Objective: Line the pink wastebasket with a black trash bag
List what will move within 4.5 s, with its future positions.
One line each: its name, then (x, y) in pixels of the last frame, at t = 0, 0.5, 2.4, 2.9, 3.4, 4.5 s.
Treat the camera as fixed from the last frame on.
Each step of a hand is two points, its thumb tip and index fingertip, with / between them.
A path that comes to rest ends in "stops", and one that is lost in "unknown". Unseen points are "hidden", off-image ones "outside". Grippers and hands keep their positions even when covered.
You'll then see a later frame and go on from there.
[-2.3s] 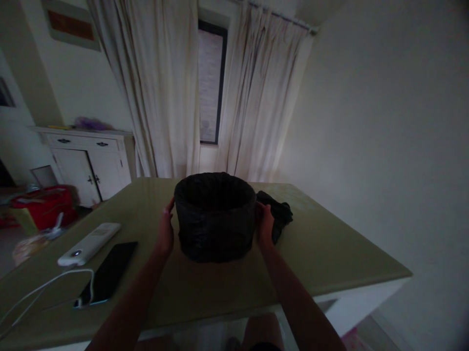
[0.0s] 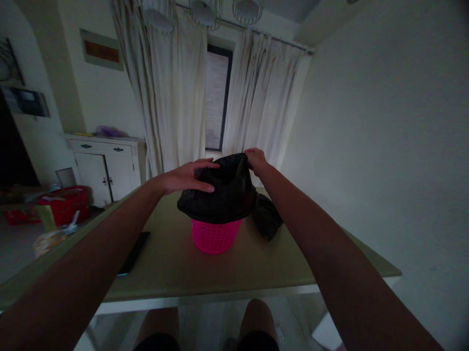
black trash bag: (218, 190) (213, 166) (279, 150) (351, 206) (323, 233) (328, 226)
black trash bag: (267, 216) (267, 216) (267, 216) (267, 216) (267, 216) (268, 176)
left hand: (214, 188)/(216, 171) (194, 136)/(195, 143) (247, 141)/(244, 128) (275, 249)/(279, 237) (268, 248)/(270, 242) (220, 213)/(223, 207)
right hand: (244, 155)/(243, 153) (246, 152)/(240, 147) (337, 131)/(317, 140) (407, 206)/(394, 201) (371, 223)/(367, 230) (274, 155)/(274, 148)

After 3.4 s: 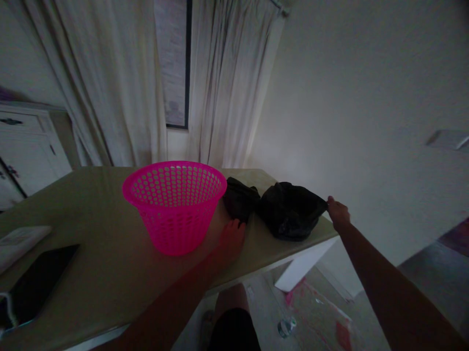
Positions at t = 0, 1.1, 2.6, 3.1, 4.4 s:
black trash bag: (291, 211) (312, 234) stops
black trash bag: (240, 200) (242, 160) (182, 177) (176, 184) (176, 183)
left hand: (241, 233)/(243, 226) (179, 213)/(183, 203) (165, 164)/(178, 158) (183, 179)/(183, 174) (174, 166)/(171, 168)
right hand: (328, 198)/(324, 203) (248, 132)/(249, 123) (191, 197)/(194, 189) (202, 178)/(198, 178) (199, 179)/(199, 171)

